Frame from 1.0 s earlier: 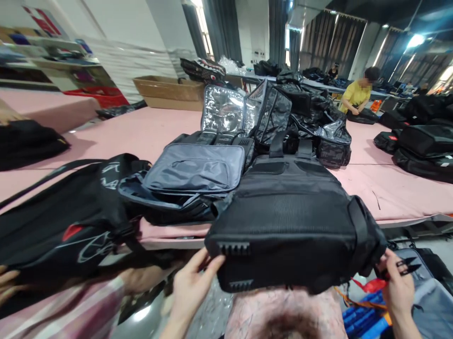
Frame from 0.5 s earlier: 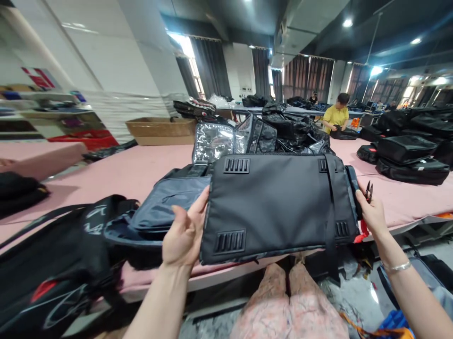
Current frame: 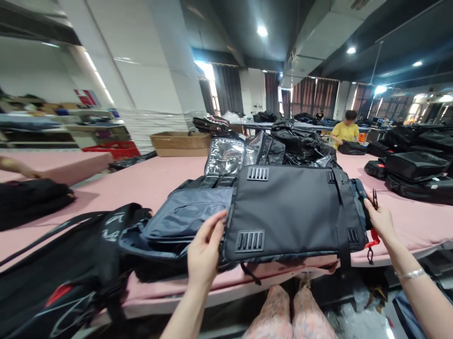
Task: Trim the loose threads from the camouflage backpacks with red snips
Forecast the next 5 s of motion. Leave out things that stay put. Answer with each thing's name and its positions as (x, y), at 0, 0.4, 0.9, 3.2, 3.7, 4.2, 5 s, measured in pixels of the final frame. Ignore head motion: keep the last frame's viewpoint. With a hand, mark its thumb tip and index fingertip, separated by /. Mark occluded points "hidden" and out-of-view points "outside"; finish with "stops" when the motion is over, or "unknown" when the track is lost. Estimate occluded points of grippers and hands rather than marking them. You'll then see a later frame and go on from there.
camouflage backpack with black base: (296, 213) (295, 209) (297, 206) (303, 226) (313, 251) (305, 279) (290, 272)
red thread snips: (374, 207) (379, 204) (281, 248) (403, 244) (365, 271) (326, 298) (305, 296)
left hand: (222, 225)/(224, 215) (221, 261)/(222, 256) (225, 246)/(229, 246) unknown
right hand: (365, 199)/(363, 190) (372, 195)/(369, 189) (279, 257)/(275, 242) (393, 232)/(390, 240) (286, 313)/(265, 303) (322, 290)/(314, 290) (301, 293)/(296, 289)

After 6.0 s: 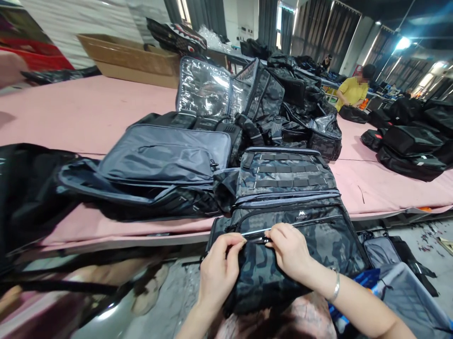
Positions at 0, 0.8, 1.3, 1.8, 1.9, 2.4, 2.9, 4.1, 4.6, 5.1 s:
camouflage backpack with black base: (287, 221) (291, 225) (293, 226) (294, 226) (293, 225) (292, 224) (289, 224) (287, 221) (278, 215) (282, 214)
red thread snips: (265, 239) (265, 240) (275, 230) (272, 239) (270, 241) (269, 233) (277, 235) (273, 237) (374, 237) (351, 237)
left hand: (238, 244)/(241, 244) (240, 247)/(243, 246) (226, 260)/(227, 255) (242, 239)/(243, 243) (241, 239)/(242, 244) (235, 244)/(239, 255) (254, 239)/(253, 238) (248, 244)/(246, 243) unknown
right hand: (271, 241)/(265, 239) (271, 241)/(264, 239) (281, 232)/(276, 228) (278, 240)/(273, 239) (275, 242)/(270, 239) (277, 234)/(271, 234) (283, 236)/(278, 233) (277, 240)/(274, 239) (367, 234)/(367, 228) (346, 234)/(346, 242)

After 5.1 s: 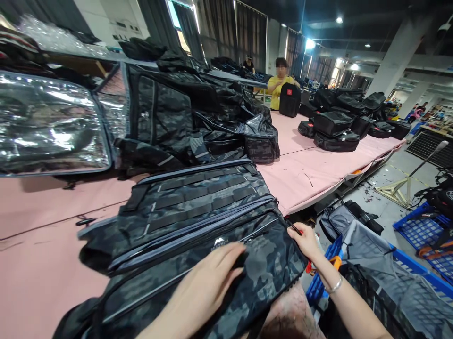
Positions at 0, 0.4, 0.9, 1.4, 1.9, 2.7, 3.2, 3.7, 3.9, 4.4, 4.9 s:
camouflage backpack with black base: (202, 250) (204, 255) (195, 259) (209, 243) (212, 242) (215, 249) (198, 255) (200, 254) stops
red thread snips: (294, 230) (299, 234) (289, 241) (293, 247) (295, 249) (296, 225) (211, 231) (215, 230) (215, 231) (216, 228) (219, 229)
left hand: (236, 271)/(244, 252) (249, 259)/(250, 262) unknown
right hand: (289, 229)/(292, 237) (291, 233)/(296, 240) (283, 239)/(288, 247) (288, 248)/(291, 254) (288, 249)/(287, 248) (291, 226)/(290, 228) (191, 235)/(197, 246) (192, 237)/(204, 241) (194, 235)/(201, 242) (199, 231)/(201, 243) (198, 234)/(203, 241)

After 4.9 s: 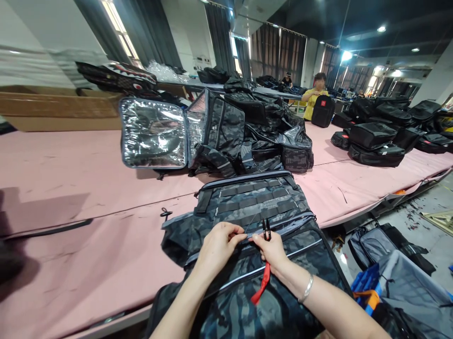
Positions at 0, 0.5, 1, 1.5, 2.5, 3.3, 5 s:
red thread snips: (267, 233) (267, 234) (270, 237) (266, 237) (276, 224) (280, 228) hidden
left hand: (244, 234)/(243, 235) (246, 231)/(246, 237) (225, 222)/(227, 226) (252, 228)/(251, 232) (224, 223)/(221, 211) (262, 227)/(261, 230) (261, 221)/(261, 207)
right hand: (252, 234)/(253, 241) (253, 234)/(251, 241) (262, 235)/(261, 240) (262, 238)/(257, 232) (275, 221)/(272, 230) (269, 230)/(270, 235) unknown

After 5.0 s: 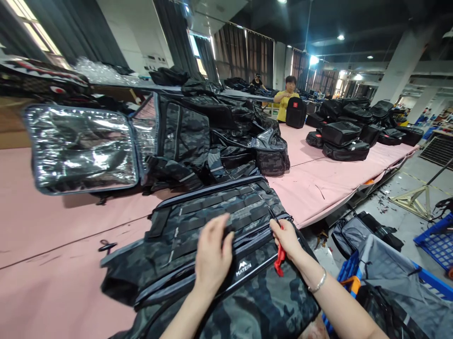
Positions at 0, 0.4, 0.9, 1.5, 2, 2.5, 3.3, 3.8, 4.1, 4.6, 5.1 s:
camouflage backpack with black base: (219, 266) (222, 262) (223, 258) (226, 258) (230, 267) (217, 288) (215, 283) (215, 289) (216, 295) (197, 320) (184, 336)
red thread snips: hidden (280, 222) (282, 222) (281, 222) (281, 229) (244, 251) (218, 256) (214, 259) (208, 288) outside outside
left hand: (229, 235)/(228, 220) (249, 237)/(256, 235) (270, 223)/(269, 222) (259, 213)/(258, 219) (180, 201)/(177, 212) (61, 315)/(67, 301) (116, 320)/(138, 305) outside outside outside outside

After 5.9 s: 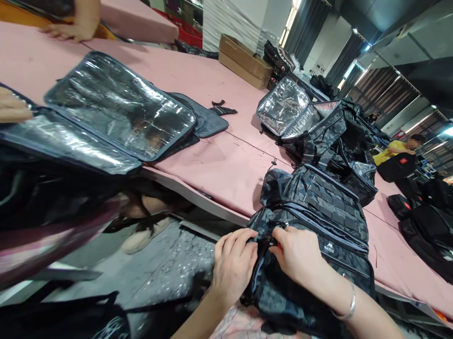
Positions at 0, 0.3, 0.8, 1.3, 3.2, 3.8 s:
camouflage backpack with black base: (311, 247) (311, 247) (315, 242) (317, 236) (322, 248) (330, 230)
red thread snips: (270, 242) (264, 242) (264, 237) (325, 215) outside (378, 288)
left hand: (254, 248)/(258, 247) (249, 249)/(257, 249) (252, 248)/(257, 245) (283, 199)/(284, 189) (268, 232)/(266, 237) (286, 226)/(279, 237)
right hand: (275, 248)/(276, 244) (267, 249)/(267, 245) (267, 251)/(264, 245) (319, 213)/(319, 209) outside/(364, 325) (371, 281)/(375, 275)

